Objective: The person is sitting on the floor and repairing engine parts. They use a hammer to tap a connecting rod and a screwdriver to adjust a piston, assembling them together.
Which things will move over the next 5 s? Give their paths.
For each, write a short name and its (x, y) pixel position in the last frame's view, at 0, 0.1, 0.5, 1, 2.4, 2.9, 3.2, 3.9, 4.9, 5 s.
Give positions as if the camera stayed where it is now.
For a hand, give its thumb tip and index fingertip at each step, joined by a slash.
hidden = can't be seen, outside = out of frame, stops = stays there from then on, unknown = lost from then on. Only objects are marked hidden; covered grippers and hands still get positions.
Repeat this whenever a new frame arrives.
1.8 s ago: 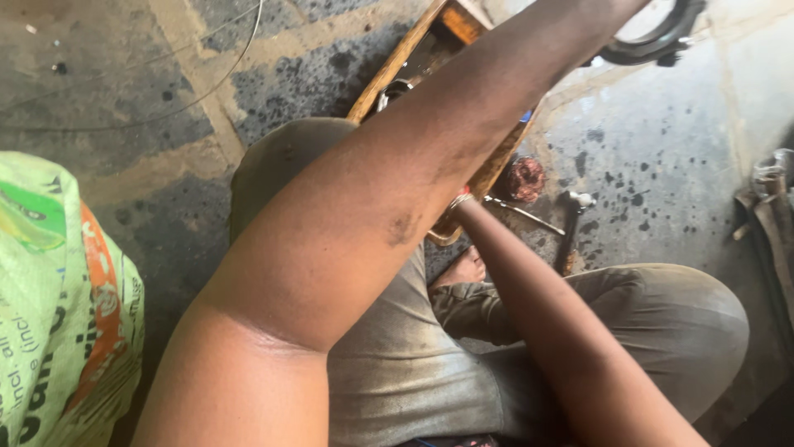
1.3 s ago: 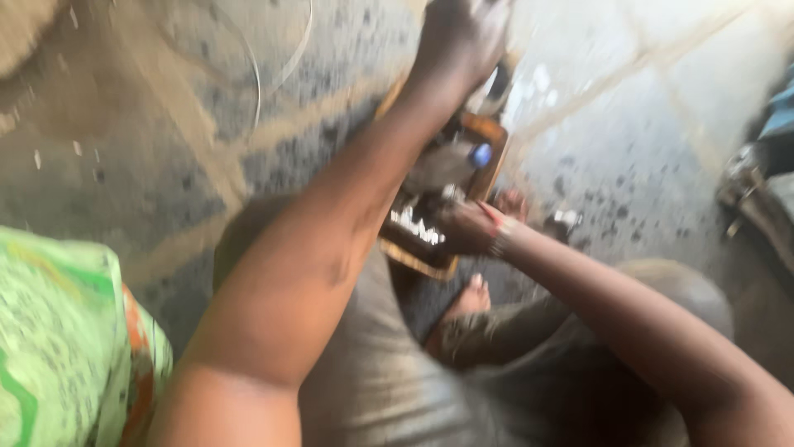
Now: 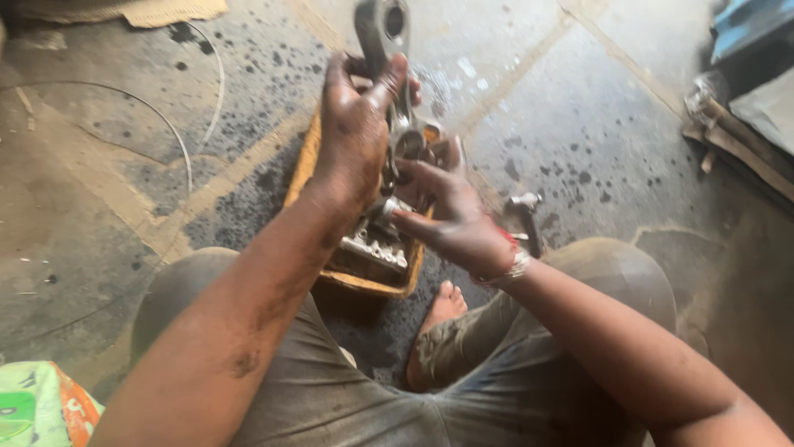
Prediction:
steel connecting rod: (395, 87) (388, 85) (408, 107) (431, 140) (445, 121) (404, 129) (413, 134) (424, 138) (398, 174) (364, 186)
left hand: (396, 56)/(384, 62) (388, 55)/(377, 59) (410, 85)/(393, 77) (404, 74)/(413, 93) (433, 94)/(429, 20) (390, 70)/(373, 40) (383, 92)/(406, 37) (382, 80)/(407, 24) (421, 180)/(426, 179) (398, 188)/(406, 180)
right hand: (407, 204)/(397, 155) (429, 190)/(400, 156) (429, 186)/(390, 165) (438, 202)/(433, 198) (441, 177)/(436, 141) (428, 183)/(432, 144) (438, 182)/(423, 146) (449, 178)/(432, 146) (629, 183)/(620, 188) (587, 230)/(589, 238)

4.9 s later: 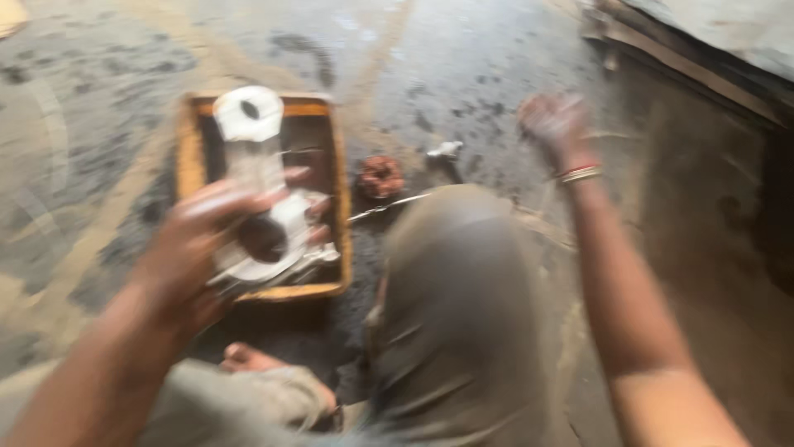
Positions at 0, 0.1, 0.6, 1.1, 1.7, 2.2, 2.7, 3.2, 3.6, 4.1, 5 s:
steel connecting rod: (257, 180) (208, 214) (243, 109) (209, 29) (173, 1) (186, 17) (209, 16) (235, 122) (235, 122) (235, 122) (203, 81)
ball-peen hammer: (447, 165) (447, 165) (477, 88) outside (226, 190) hidden (91, 105) hidden hidden outside outside
left hand: (262, 196)/(280, 185) (237, 214)/(258, 192) (233, 168)/(218, 97) (176, 145)/(175, 114) (105, 129)/(102, 114) (123, 129)/(112, 98) (123, 113)/(93, 79) outside (78, 83)/(106, 78) (210, 139)/(214, 126) (190, 87)/(177, 73)
right hand: (528, 108)/(522, 115) (506, 162)/(511, 167) (476, 121)/(485, 136) (316, 141)/(334, 157) (337, 131)/(342, 149) (281, 89)/(311, 135) (307, 88)/(310, 78) (374, 67)/(396, 81) (367, 70)/(396, 83) (346, 65)/(370, 71) (297, 59)/(311, 63)

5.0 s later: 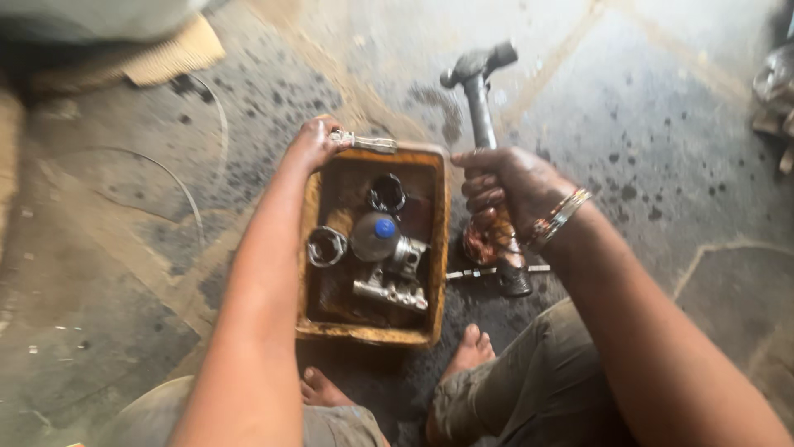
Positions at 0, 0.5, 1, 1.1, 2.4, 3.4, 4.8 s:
steel connecting rod: (362, 143) (394, 156) (443, 255) (439, 261) (423, 259) (347, 189) (341, 166)
ball-peen hammer: (485, 143) (550, 120) (657, 167) (677, 181) (707, 187) (435, 155) (451, 160)
left hand: (351, 144)/(344, 132) (316, 171)/(314, 155) (380, 292)/(373, 280) (391, 289)/(378, 279) (395, 284)/(388, 224) (341, 253)/(343, 190) (332, 232)/(330, 169)
right hand: (462, 161)/(472, 166) (484, 173)/(474, 124) (523, 217)/(531, 168) (525, 228)/(535, 185) (535, 238)/(523, 196) (420, 211)/(438, 210) (445, 202)/(450, 199)

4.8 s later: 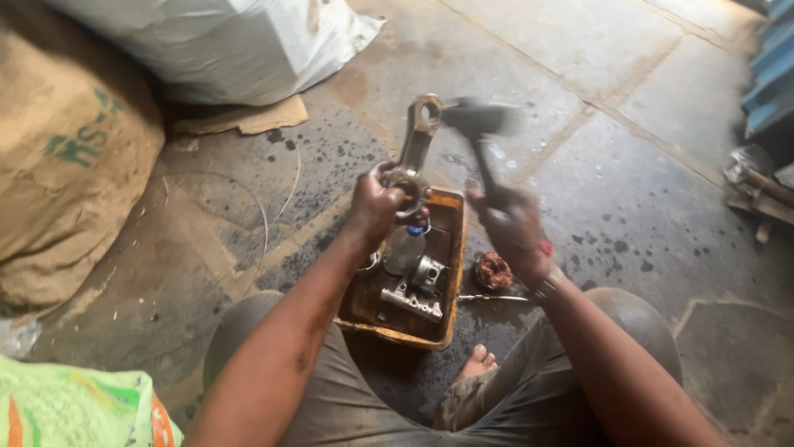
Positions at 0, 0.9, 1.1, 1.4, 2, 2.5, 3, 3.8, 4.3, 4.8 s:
steel connecting rod: (414, 151) (410, 152) (419, 155) (410, 150) (415, 179) (421, 180) (419, 182) (410, 223) (399, 201) (409, 197)
ball-peen hammer: (481, 161) (461, 143) (538, 179) (471, 153) (451, 176) (493, 171) (479, 177) (528, 260) (481, 206) (488, 203)
left hand: (402, 197)/(402, 166) (401, 199)/(409, 166) (401, 199)/(411, 165) (397, 193)/(401, 160) (407, 202)/(408, 173) (401, 217)/(405, 181) (410, 209)/(419, 194) (373, 228)/(404, 223) (395, 214)/(384, 200) (402, 185)/(425, 195)
right hand: (477, 188)/(480, 190) (463, 179)/(472, 191) (487, 191)/(491, 207) (473, 185)/(480, 196) (455, 192)/(465, 198) (494, 187)/(498, 184) (478, 195)/(490, 203) (461, 255)/(465, 239) (467, 236)/(475, 251) (477, 231)/(485, 248)

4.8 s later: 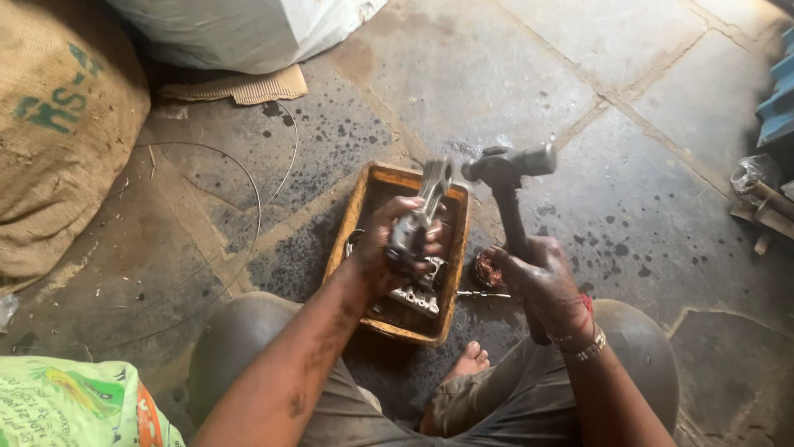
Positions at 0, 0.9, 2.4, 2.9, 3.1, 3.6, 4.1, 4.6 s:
steel connecting rod: (424, 209) (438, 203) (432, 224) (432, 247) (417, 261) (429, 254) (463, 250) (459, 253)
ball-peen hammer: (512, 223) (511, 221) (562, 288) hidden hidden hidden (549, 298) (549, 298)
long screwdriver with twisted metal end: (486, 294) (486, 294) (486, 294) (486, 294) (490, 305) outside (689, 321) (632, 330)
left hand: (419, 198)/(441, 206) (459, 242)/(445, 212) (434, 237)/(421, 209) (426, 253)/(416, 218) (414, 272)/(414, 239) (427, 261)/(426, 233) (463, 256)/(458, 221) (460, 252)/(456, 216)
right hand: (497, 254)/(504, 274) (495, 238)/(509, 257) (571, 273)/(580, 277) (534, 280)/(537, 287) (537, 270)/(538, 279) (668, 220)/(651, 232) (713, 344)/(724, 328) (641, 366)/(662, 344)

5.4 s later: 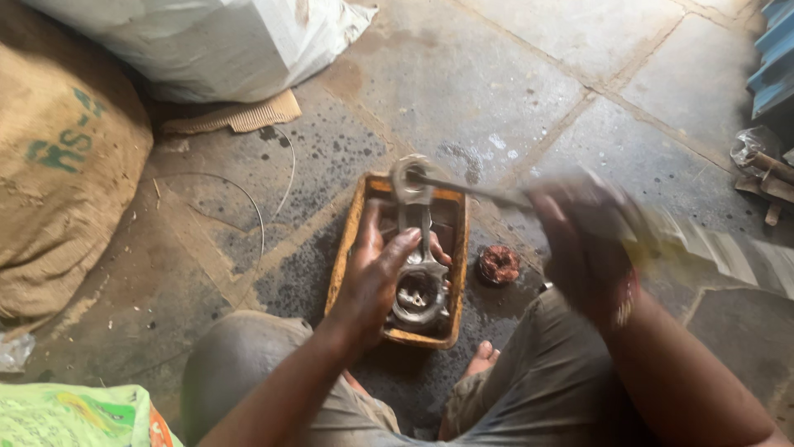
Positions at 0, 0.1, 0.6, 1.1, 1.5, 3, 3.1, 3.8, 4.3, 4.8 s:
steel connecting rod: (416, 236) (438, 228) (418, 231) (424, 235) (432, 239) (337, 180) (348, 177) (358, 147) (354, 150) (398, 202)
long screwdriver with twisted metal end: (595, 220) (566, 163) (598, 263) (596, 204) (503, 214) hidden hidden (271, 265) (336, 280) hidden
grooved metal piston: (423, 267) (423, 267) (423, 267) (423, 267) (423, 267) (423, 267) (423, 267) (411, 274) (456, 163) (433, 152)
left hand: (418, 236)/(386, 206) (432, 244)/(410, 211) (418, 228)/(394, 197) (428, 235)/(420, 207) (434, 239)/(427, 217) (331, 141)/(326, 142) (342, 131)/(334, 132) (359, 138)/(346, 132) (351, 149)/(358, 139) (391, 221)/(380, 187)
right hand: (528, 198)/(518, 195) (512, 169)/(501, 174) (560, 241)/(555, 236) (508, 180)/(502, 185) (451, 202)/(447, 191) (449, 220)/(452, 215) (423, 267)/(427, 262) (416, 287)/(398, 268) (466, 170)/(475, 145) (424, 177)/(456, 140)

